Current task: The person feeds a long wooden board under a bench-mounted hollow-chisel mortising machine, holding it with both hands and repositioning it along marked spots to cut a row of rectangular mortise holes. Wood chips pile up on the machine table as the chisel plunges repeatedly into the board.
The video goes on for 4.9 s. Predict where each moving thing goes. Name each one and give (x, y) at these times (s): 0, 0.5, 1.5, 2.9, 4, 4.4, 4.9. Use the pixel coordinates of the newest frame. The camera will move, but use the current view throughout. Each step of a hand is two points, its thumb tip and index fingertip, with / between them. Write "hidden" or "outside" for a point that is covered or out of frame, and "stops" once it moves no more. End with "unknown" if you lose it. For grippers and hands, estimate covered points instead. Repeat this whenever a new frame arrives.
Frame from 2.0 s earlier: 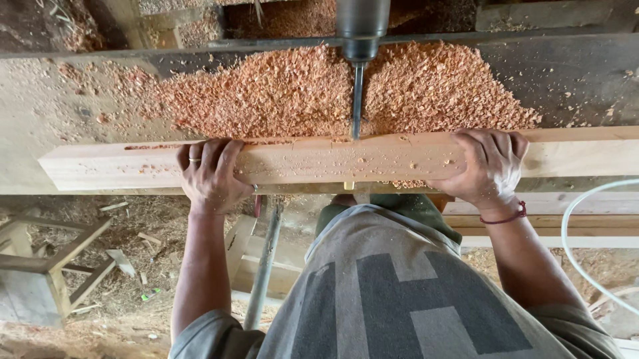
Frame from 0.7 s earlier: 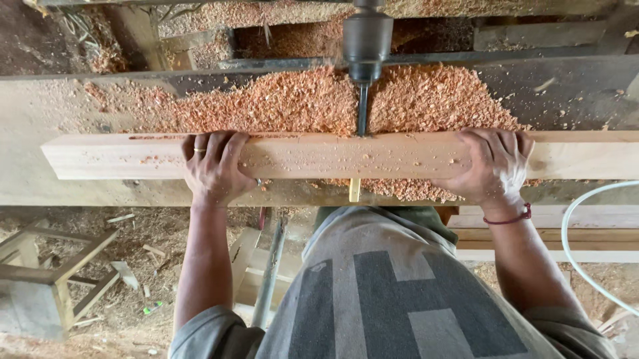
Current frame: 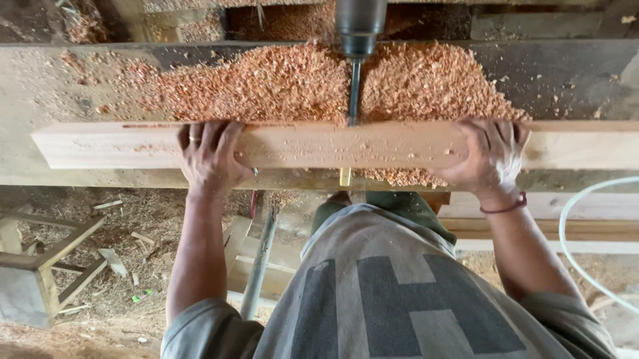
long pale wooden board: (342, 146) (342, 139) (350, 138) (338, 159) (334, 149) (332, 138) (342, 158)
left hand: (228, 143)/(239, 121) (228, 135)/(238, 114) (241, 138)/(250, 109) (224, 157)/(233, 137) (216, 146)/(228, 122) (211, 131)/(225, 109) (217, 160)/(228, 137)
right hand: (420, 162)/(458, 126) (419, 157)/(460, 123) (428, 155)/(470, 120) (413, 169)/(447, 137) (407, 167)/(447, 130) (409, 157)/(449, 120) (427, 171)/(458, 134)

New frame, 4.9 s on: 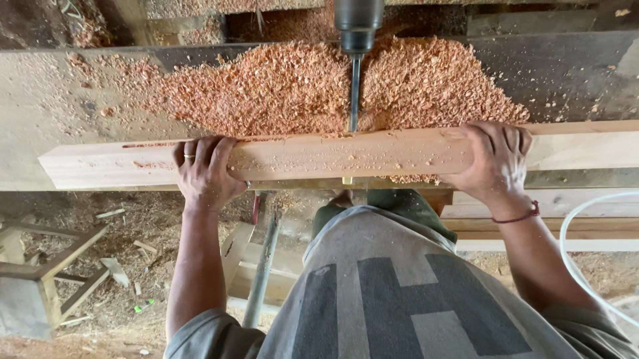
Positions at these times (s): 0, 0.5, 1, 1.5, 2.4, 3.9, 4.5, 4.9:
long pale wooden board: (344, 158) (340, 156) (339, 154) (337, 140) (338, 149) (342, 138) (348, 150) (349, 137)
left hand: (221, 162)/(231, 138) (216, 161)/(227, 138) (217, 156)/(225, 134) (218, 136)/(222, 116) (218, 153)/(225, 131) (227, 144)/(230, 115) (228, 158)/(235, 130) (256, 154)/(245, 123)
right hand: (429, 169)/(459, 131) (429, 167)/(462, 133) (425, 166)/(461, 130) (427, 160)/(465, 118) (434, 159)/(463, 128) (435, 155)/(470, 119) (434, 161)/(468, 126) (462, 144)/(483, 114)

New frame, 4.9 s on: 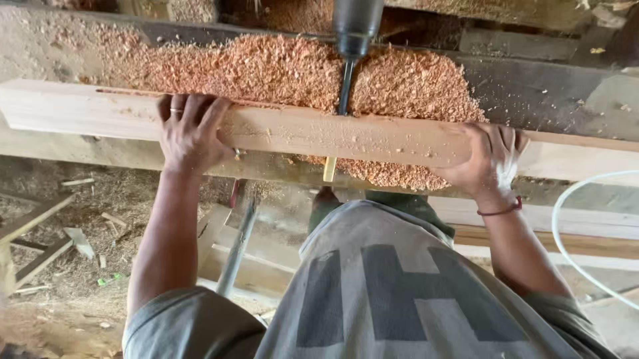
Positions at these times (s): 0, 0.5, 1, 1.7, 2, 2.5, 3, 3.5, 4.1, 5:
long pale wooden board: (334, 136) (335, 133) (324, 136) (318, 152) (316, 150) (317, 149) (316, 133) (315, 141) (318, 144) (312, 136)
left hand: (239, 142)/(231, 108) (209, 119)/(222, 96) (194, 123)/(209, 102) (189, 143)/(204, 121) (190, 140)/(203, 120) (189, 136)/(204, 116) (185, 112)/(201, 92) (195, 124)/(202, 105) (190, 131)/(204, 110) (203, 119)/(195, 102)
right hand: (441, 155)/(463, 129) (422, 156)/(455, 128) (410, 160)/(438, 128) (402, 173)/(433, 142) (403, 169)/(434, 140) (400, 170)/(436, 141) (402, 161)/(441, 129) (402, 163)/(435, 135) (401, 165)/(440, 134) (396, 160)/(433, 130)

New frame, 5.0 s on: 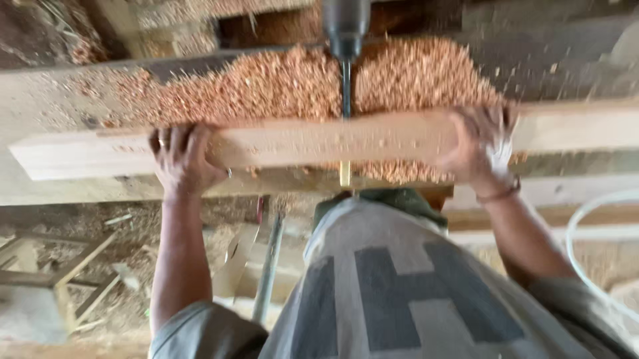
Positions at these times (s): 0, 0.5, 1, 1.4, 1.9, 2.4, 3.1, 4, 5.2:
long pale wooden board: (323, 143) (325, 160) (324, 159) (321, 158) (320, 150) (318, 137) (319, 144) (338, 140) (321, 164)
left hand: (218, 144)/(209, 129) (210, 172)/(214, 149) (202, 166)/(212, 145) (200, 159)/(211, 145) (196, 155)/(208, 134) (193, 143)/(205, 123) (198, 150)/(207, 131) (219, 148)/(226, 123) (201, 171)/(210, 153)
right hand: (411, 153)/(445, 116) (413, 165)/(440, 133) (413, 162)/(442, 130) (410, 162)/(441, 130) (410, 159)/(444, 123) (410, 150)/(442, 111) (415, 147)/(446, 115) (432, 151)/(461, 113) (404, 167)/(436, 134)

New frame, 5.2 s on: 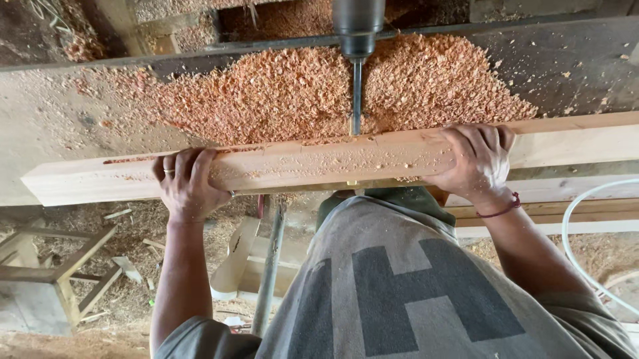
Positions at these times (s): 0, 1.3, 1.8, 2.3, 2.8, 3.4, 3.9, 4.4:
long pale wooden board: (326, 164) (320, 149) (316, 137) (326, 164) (323, 160) (323, 158) stops
left hand: (204, 170)/(212, 151) (190, 149)/(201, 130) (188, 142)/(197, 120) (197, 173)/(204, 153) (189, 166)/(197, 149) (187, 164)/(198, 147) (190, 158)/(199, 143) (188, 157)/(196, 140)
right hand: (412, 167)/(446, 133) (406, 160)/(445, 125) (415, 151)/(444, 118) (427, 169)/(466, 133) (426, 168)/(467, 131) (429, 164)/(466, 128) (430, 162)/(467, 126) (427, 164)/(468, 123)

